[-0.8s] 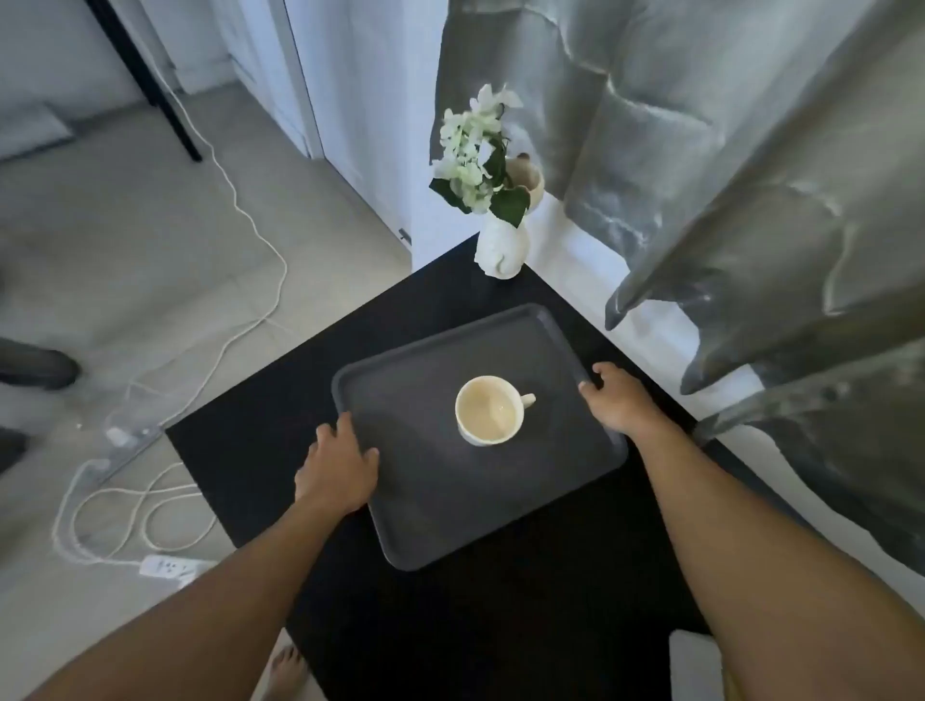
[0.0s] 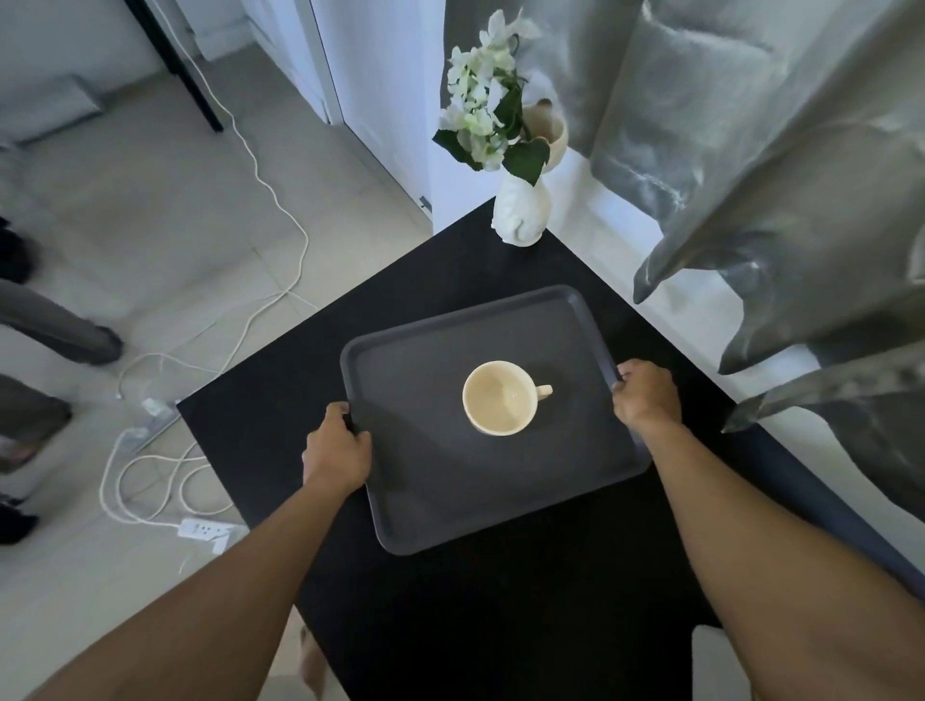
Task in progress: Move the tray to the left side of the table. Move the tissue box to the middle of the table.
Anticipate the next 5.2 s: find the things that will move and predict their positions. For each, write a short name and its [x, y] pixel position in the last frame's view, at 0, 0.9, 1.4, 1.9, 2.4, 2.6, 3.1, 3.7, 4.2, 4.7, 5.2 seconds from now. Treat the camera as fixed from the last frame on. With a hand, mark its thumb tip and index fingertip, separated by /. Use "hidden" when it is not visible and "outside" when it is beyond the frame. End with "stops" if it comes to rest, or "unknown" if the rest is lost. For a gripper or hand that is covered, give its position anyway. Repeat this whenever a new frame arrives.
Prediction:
dark gray tray with cream cup: [491, 416] [558, 414] [565, 417] [574, 382] [578, 379] [588, 384] [574, 384] stops
white tissue box with wooden lid: [726, 671] [726, 671] [726, 671] [726, 671] [726, 671] [726, 671] [726, 671] [726, 671] [721, 651] [708, 654] [702, 656]
left hand: [361, 433]/[351, 410] [434, 334]/[441, 302] [482, 313]/[496, 291] [504, 286]/[517, 267] [511, 289]/[509, 277] [524, 288]/[523, 274] [653, 325]/[648, 322] outside/[876, 654] outside/[867, 686] outside/[820, 693] outside/[812, 687]
right hand: [620, 388]/[619, 387] [710, 502]/[701, 509] [681, 535]/[671, 544] [677, 491]/[671, 494] [677, 484]/[680, 489] [698, 501]/[710, 504] [820, 567]/[789, 578] outside outside outside outside

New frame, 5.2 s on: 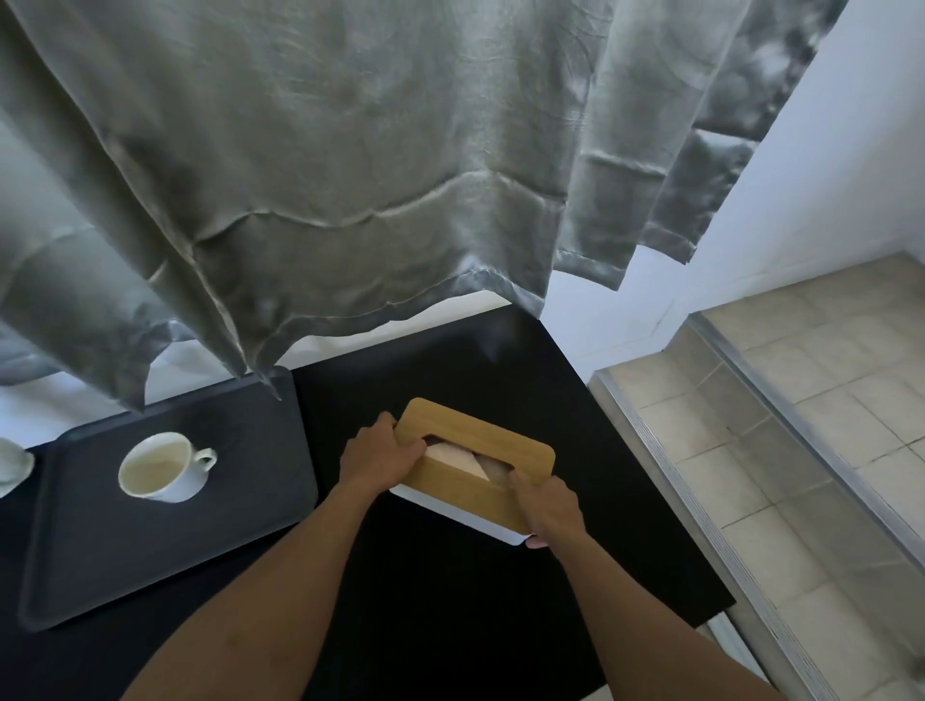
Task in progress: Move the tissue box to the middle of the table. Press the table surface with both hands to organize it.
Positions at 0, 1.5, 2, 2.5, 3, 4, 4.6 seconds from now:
white tissue box with wooden lid: [467, 468] [380, 361] [378, 355] [375, 351] [367, 353] [367, 365] [367, 365]
left hand: [429, 443]/[402, 430] [332, 348]/[307, 364] [324, 346]/[310, 363] [325, 368]/[300, 367] [319, 387]/[309, 372] [291, 693]/[250, 634] outside/[227, 666]
right hand: [508, 472]/[527, 491] [410, 334]/[428, 328] [405, 323]/[419, 328] [403, 323]/[417, 328] [377, 346]/[383, 332] [378, 627]/[390, 569] [378, 647]/[394, 584]

